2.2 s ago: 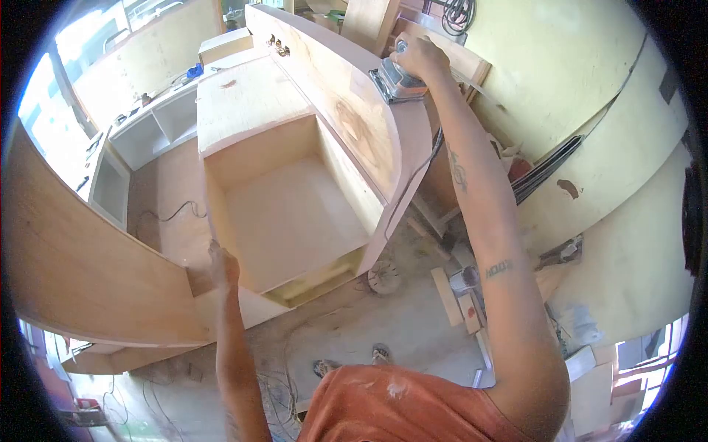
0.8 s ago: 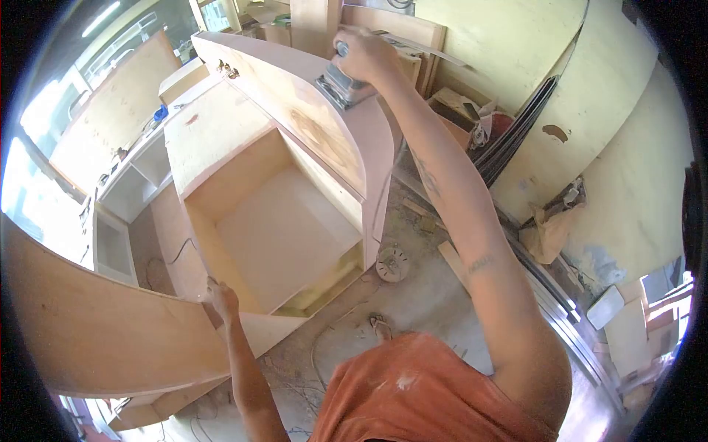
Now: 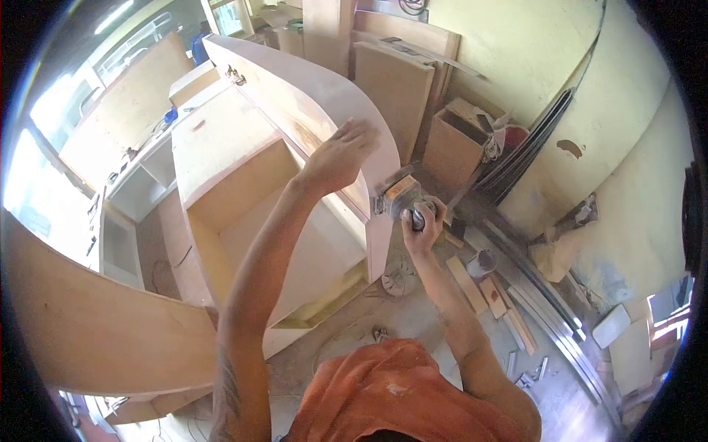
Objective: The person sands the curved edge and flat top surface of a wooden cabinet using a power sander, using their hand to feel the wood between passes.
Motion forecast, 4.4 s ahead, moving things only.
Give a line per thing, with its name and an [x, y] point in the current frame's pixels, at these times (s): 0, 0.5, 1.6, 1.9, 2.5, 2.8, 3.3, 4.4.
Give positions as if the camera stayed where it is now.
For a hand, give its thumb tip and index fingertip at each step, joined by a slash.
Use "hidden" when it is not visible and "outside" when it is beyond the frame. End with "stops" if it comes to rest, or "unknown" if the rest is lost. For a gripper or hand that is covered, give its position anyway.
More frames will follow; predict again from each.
gray and orange power sander: [403, 200] [375, 124] [331, 66] [313, 58] [320, 80] [341, 100] [316, 70] [299, 73]
left hand: [356, 153]/[380, 138] [318, 104]/[317, 89] [210, 250]/[202, 246] [208, 253]/[202, 248] [212, 251]/[202, 248] [200, 224]/[188, 222] [206, 228]/[204, 229] [202, 229]/[201, 231]
right hand: [407, 211]/[418, 203] [382, 110]/[385, 96] [312, 55]/[319, 33] [294, 47]/[303, 22] [300, 65]/[313, 32] [334, 81]/[353, 50] [298, 56]/[303, 27] [282, 61]/[286, 30]

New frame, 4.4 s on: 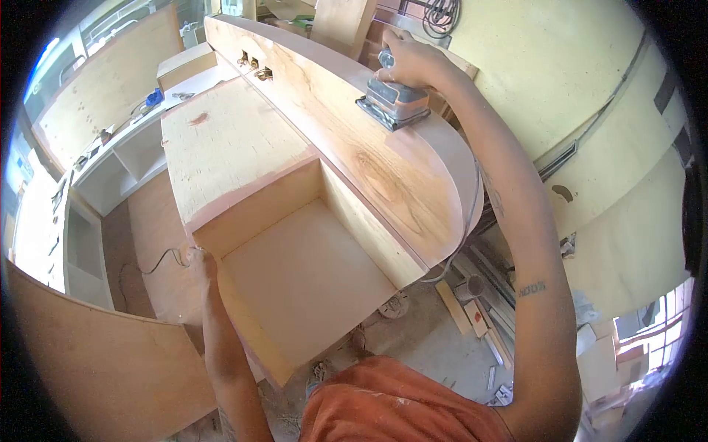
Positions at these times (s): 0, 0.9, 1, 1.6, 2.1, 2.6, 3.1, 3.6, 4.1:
gray and orange power sander: [395, 97] [430, 108] [414, 96] [373, 67] [407, 107] [465, 160] [418, 108] [360, 68] [392, 95]
right hand: [381, 76]/[390, 39] [420, 85]/[432, 55] [400, 76]/[410, 44] [359, 47]/[368, 19] [397, 83]/[405, 49] [474, 144]/[494, 114] [407, 86]/[416, 48] [342, 51]/[352, 20] [379, 73]/[388, 42]

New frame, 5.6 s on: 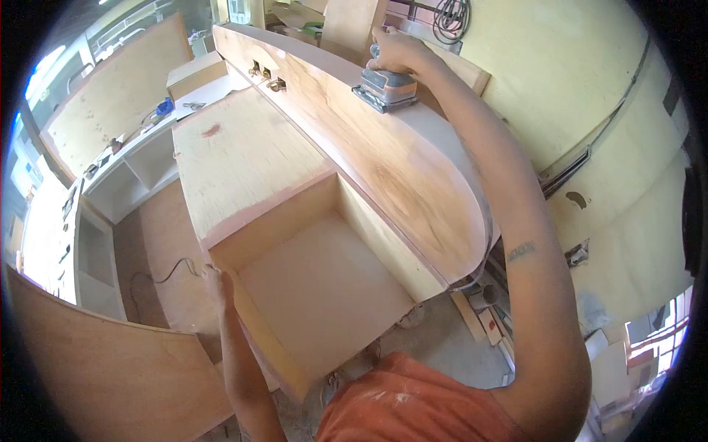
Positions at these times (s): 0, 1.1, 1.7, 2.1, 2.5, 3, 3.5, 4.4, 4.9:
gray and orange power sander: [387, 85] [492, 162] [399, 82] [391, 81] [456, 121] [503, 182] [454, 121] [404, 89] [467, 132]
right hand: [371, 66]/[377, 31] [499, 148]/[513, 117] [384, 65]/[388, 34] [378, 63]/[383, 34] [451, 99]/[457, 70] [512, 172]/[529, 145] [445, 99]/[452, 70] [392, 70]/[396, 43] [465, 110]/[477, 81]

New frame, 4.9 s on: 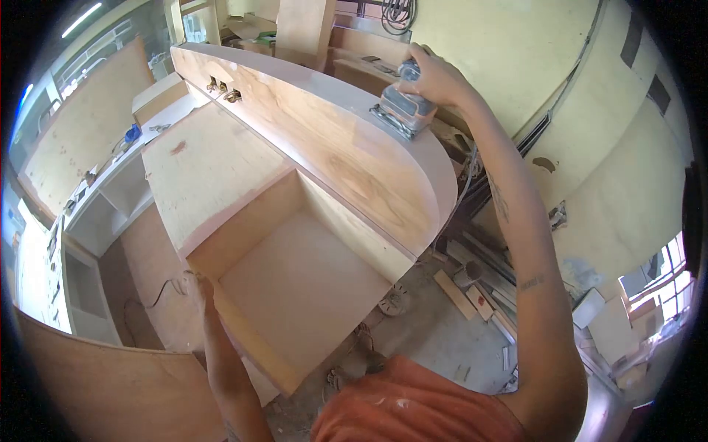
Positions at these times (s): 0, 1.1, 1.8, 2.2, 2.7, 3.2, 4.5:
gray and orange power sander: [405, 107] [352, 78] [358, 83] [405, 100] [435, 123] [355, 82] [429, 133]
right hand: [400, 87]/[408, 60] [338, 62]/[343, 36] [347, 65]/[353, 40] [402, 78]/[411, 52] [437, 106]/[451, 80] [340, 66]/[345, 39] [432, 118]/[449, 91]

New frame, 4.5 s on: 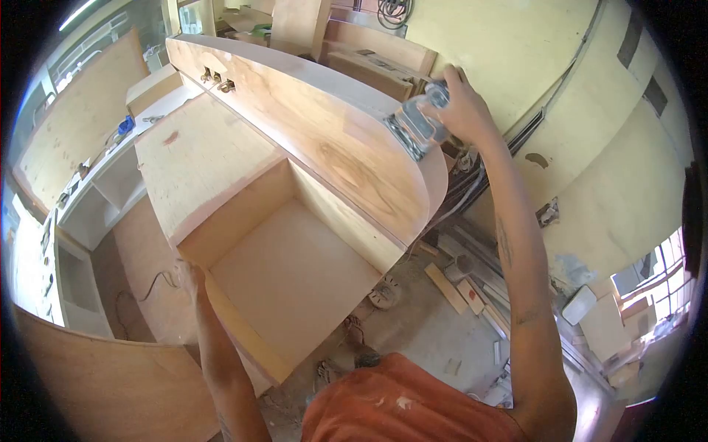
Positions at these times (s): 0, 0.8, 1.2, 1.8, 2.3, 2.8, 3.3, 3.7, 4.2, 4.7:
gray and orange power sander: [419, 122] [338, 74] [304, 60] [351, 88] [429, 139] [405, 114] [326, 68] [318, 62] [391, 96] [447, 164]
left hand: [189, 265]/[183, 262] [190, 265]/[185, 267] [189, 268]/[183, 267] [185, 266]/[181, 265] [190, 264]/[184, 262] [190, 266]/[183, 265] [188, 279]/[185, 276] [187, 272]/[181, 267] [189, 263]/[180, 258] [271, 183]/[276, 171]
right hand: [423, 106]/[441, 80] [322, 56]/[328, 25] [289, 44]/[296, 18] [336, 71]/[342, 37] [435, 126]/[455, 99] [406, 90]/[423, 60] [309, 52]/[313, 21] [301, 45]/[308, 18] [382, 78]/[390, 48] [456, 157]/[479, 134]

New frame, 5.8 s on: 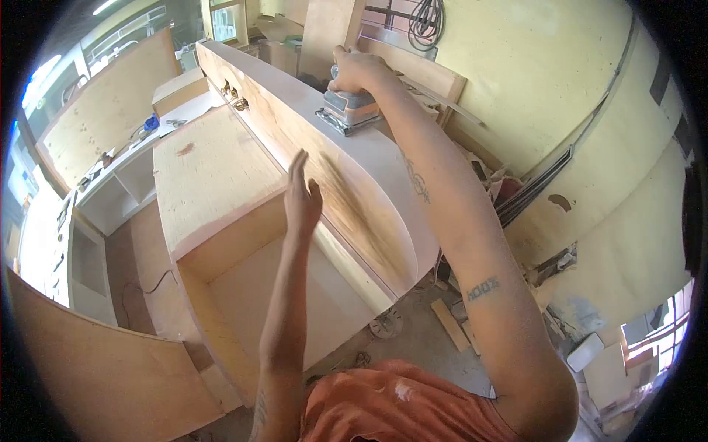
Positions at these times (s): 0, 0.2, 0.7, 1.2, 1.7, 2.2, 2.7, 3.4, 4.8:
gray and orange power sander: [348, 107] [363, 121] [443, 214] [403, 151] [354, 111] [430, 193] [449, 257] [367, 116] [401, 166]
left hand: [309, 181]/[305, 152] [361, 220]/[360, 194] [419, 285]/[395, 250] [412, 294]/[399, 257] [404, 299]/[399, 268] [353, 205]/[358, 186] [375, 180]/[388, 167] [323, 286]/[321, 275] [340, 252]/[342, 242]
right hand: [334, 88]/[341, 54] [349, 99]/[356, 64] [449, 209]/[473, 181] [401, 131]/[415, 97] [338, 93]/[343, 61] [438, 182]/[463, 151] [455, 258]/[488, 244] [348, 96]/[367, 54] [403, 139]/[427, 102]

